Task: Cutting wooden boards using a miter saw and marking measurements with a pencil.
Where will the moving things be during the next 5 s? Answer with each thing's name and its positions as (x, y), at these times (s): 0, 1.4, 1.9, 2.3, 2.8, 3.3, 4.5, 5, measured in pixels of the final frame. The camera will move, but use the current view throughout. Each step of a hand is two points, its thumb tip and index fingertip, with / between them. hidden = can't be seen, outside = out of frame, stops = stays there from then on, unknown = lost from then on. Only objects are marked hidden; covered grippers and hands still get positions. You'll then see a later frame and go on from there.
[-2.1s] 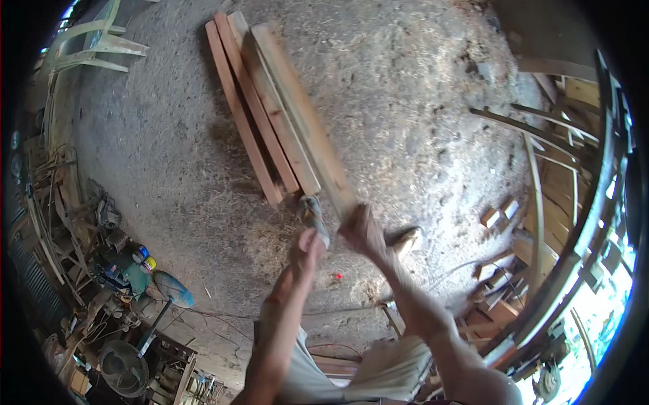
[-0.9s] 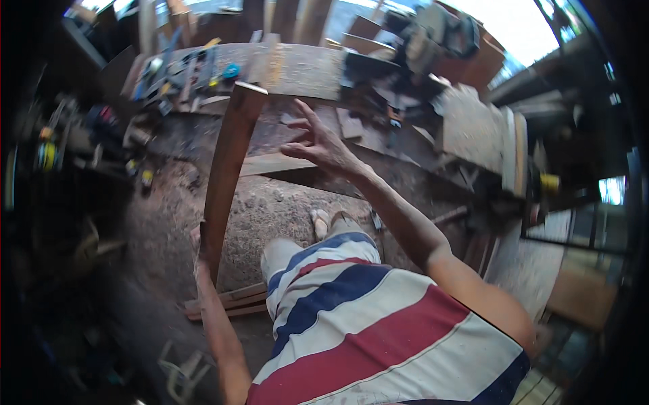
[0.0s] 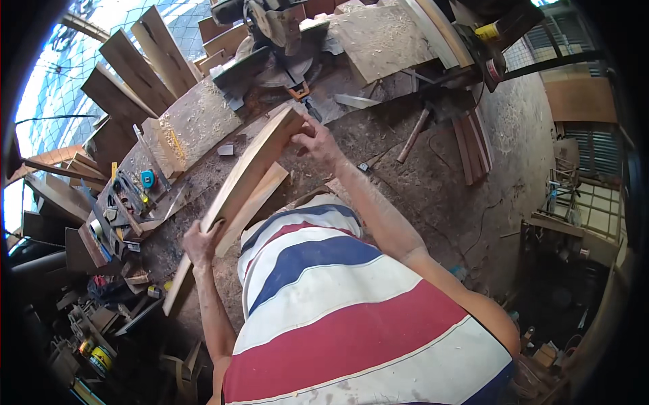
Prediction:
long pale wooden board: (231, 192) (208, 144) (192, 129) (188, 122) (181, 125) (181, 126) (181, 130) (178, 132)
miter saw: (274, 25) (274, 25) (274, 25) (274, 25) (274, 25) (274, 25) (288, 16) (292, 30)
left hand: (221, 220)/(205, 231) (158, 172)/(168, 172) (152, 146)/(169, 142) (163, 141)/(176, 145) (229, 104)/(212, 89) (224, 106)/(211, 89) (230, 101)/(216, 90) (231, 101)/(216, 90)
right hand: (293, 132)/(296, 112) (277, 98)/(278, 106) (261, 79)/(260, 91) (252, 74)/(252, 89) (248, 78)/(252, 94) (248, 79)/(254, 95) outside outside

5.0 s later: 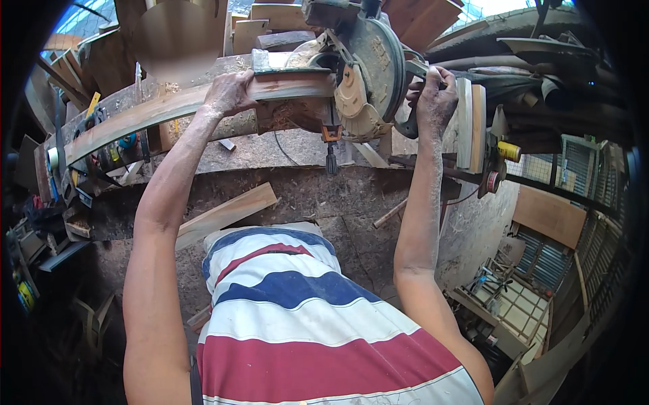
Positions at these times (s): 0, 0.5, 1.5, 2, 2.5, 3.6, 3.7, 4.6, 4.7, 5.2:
long pale wooden board: (185, 103) (184, 103) (187, 102) (189, 102) (187, 102) (190, 101) (190, 101) (193, 95) (198, 90) (205, 114)
miter saw: (367, 71) (370, 72) (373, 74) (370, 75) (369, 78) (362, 84) (362, 84) (351, 33) (346, 24) (335, 47)
left hand: (259, 100)/(249, 78) (259, 89)/(251, 60) (265, 96)/(263, 67) (266, 97)/(266, 65) (267, 96)/(266, 63) (263, 95)/(265, 63) (263, 95)/(265, 63) (260, 95)/(262, 59) (259, 95)/(259, 53) (201, 130)/(189, 104)
right hand: (432, 64)/(428, 66) (455, 67)/(426, 65) (451, 75)/(423, 67) (450, 83)/(423, 72) (440, 92)/(418, 79) (434, 108)/(406, 109) (434, 108)/(404, 111) (434, 1)/(422, 8) outside/(424, 3) outside

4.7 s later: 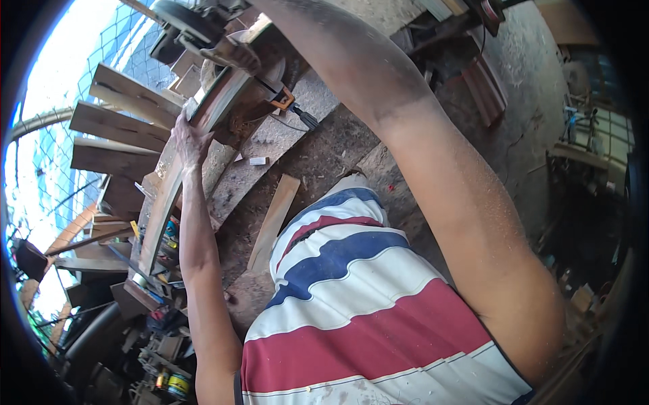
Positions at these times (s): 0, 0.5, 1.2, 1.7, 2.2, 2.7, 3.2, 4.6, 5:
long pale wooden board: (174, 167) (198, 171) (238, 196) (281, 208) (275, 210) (267, 217) (269, 216) (276, 220) (271, 221)
short flat wooden template board: (274, 221) (274, 221) (278, 227) (335, 203) (336, 202) (312, 167) (311, 166) (309, 174) (311, 174)
miter saw: (203, 30) (218, 49) (207, 27) stops
left hand: (216, 127)/(185, 106) (204, 183)/(183, 177) (243, 209)/(226, 196) (279, 224)/(267, 211) (305, 223)/(289, 200) (292, 203)/(279, 187) (294, 200)/(281, 184) (286, 213)/(276, 203) (286, 208)/(279, 203)
right hand: outside outside (294, 209)/(280, 203) (370, 189)/(350, 174) (361, 195)/(343, 181) (336, 141)/(352, 123) (331, 144)/(341, 131) (340, 144)/(347, 132) (345, 142)/(357, 131)

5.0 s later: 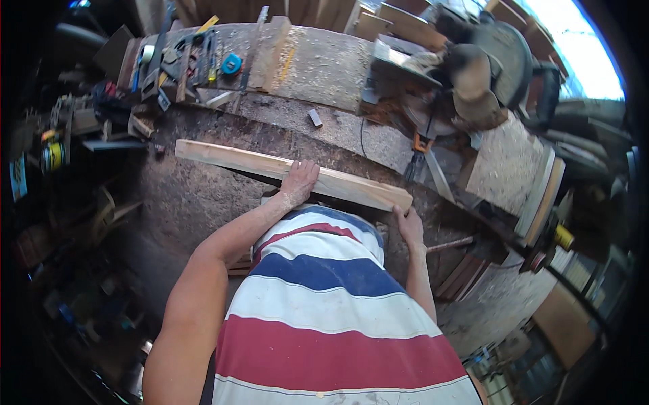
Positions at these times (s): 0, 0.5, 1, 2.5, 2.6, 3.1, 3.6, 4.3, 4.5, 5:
long pale wooden board: (289, 170) (277, 166) (278, 163) (263, 164) (263, 164) (291, 170) (315, 184) (423, 102) (425, 95) (431, 93)
short flat wooden template board: (357, 189) (342, 187) (351, 186) (326, 163) (311, 120) (302, 82) (318, 65) stops
yellow pencil: (288, 63) (297, 59) (286, 149) (332, 71) (332, 71) (332, 71) (332, 71) hidden hidden hidden
left hand: (310, 179)/(313, 171) (324, 175)/(323, 170) (334, 173)/(332, 167) (289, 186)/(285, 167) (289, 164)/(277, 147) (291, 115)/(274, 95) (245, 162)/(249, 154) (351, 88)/(346, 57) (356, 81)/(358, 51) (361, 80)/(366, 52)
right hand: (396, 205)/(406, 208) (289, 65)/(305, 68) (283, 144)/(293, 149) (377, 112)/(376, 116) (400, 145)/(395, 144) (349, 188)/(350, 165) (366, 203)/(367, 186) (477, 137)/(491, 124) (478, 134)/(494, 127) (542, 37)/(530, 40)

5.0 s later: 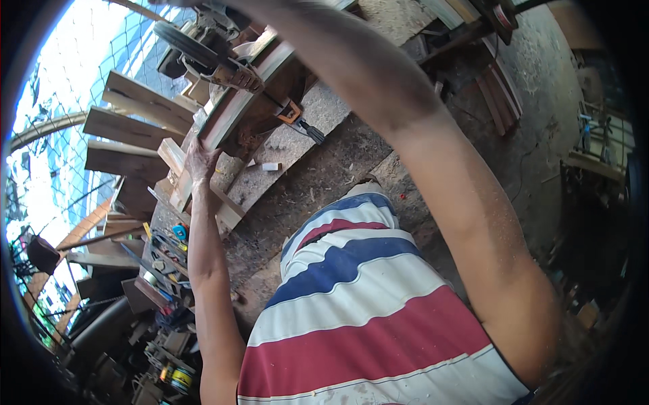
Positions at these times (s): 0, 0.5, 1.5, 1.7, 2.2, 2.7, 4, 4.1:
long pale wooden board: (264, 71) (224, 121) (204, 147) (203, 149) (200, 148) (200, 149) (189, 179) (189, 179)
miter saw: (203, 56) (219, 64) (227, 72) stops
left hand: (223, 143)/(201, 131) (222, 145)/(201, 132) (219, 153)/(199, 148) (219, 151)/(200, 146) (218, 152)/(199, 147) (219, 149)/(200, 143) (232, 134)/(208, 118) (232, 134)/(208, 119)
right hand: outside (205, 2)/(233, 1) (216, 19)/(239, 21) (216, 23)/(240, 23) (222, 19)/(244, 27) (220, 26)/(245, 28) (234, 13)/(248, 23) (234, 13)/(248, 23)

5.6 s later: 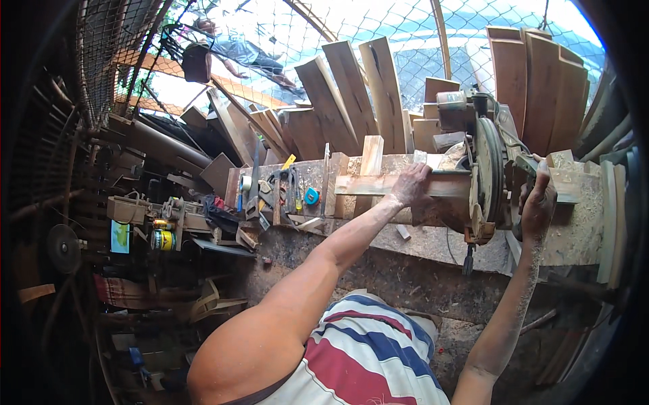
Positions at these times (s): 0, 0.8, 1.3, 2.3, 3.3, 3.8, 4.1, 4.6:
long pale wooden board: (446, 186) (450, 185) (448, 186) (442, 185) (392, 182) (384, 183) (378, 181) (370, 182)
miter saw: (485, 167) (487, 169) (482, 173) (485, 165) (482, 130) stops
short thick wooden block: hidden hidden hidden hidden (520, 197) (554, 274) (612, 215) (611, 206)
left hand: (431, 198)/(428, 169) (429, 196)/(427, 169) (429, 196)/(427, 168) (426, 194)/(426, 167) (424, 193)/(426, 166) stops
right hand: (548, 165)/(531, 162) (545, 184)/(529, 171) (538, 191)/(527, 175) (536, 193)/(530, 182) (551, 214)/(555, 196) (539, 320)/(558, 316) (604, 260)/(619, 257) (606, 243)/(618, 237)

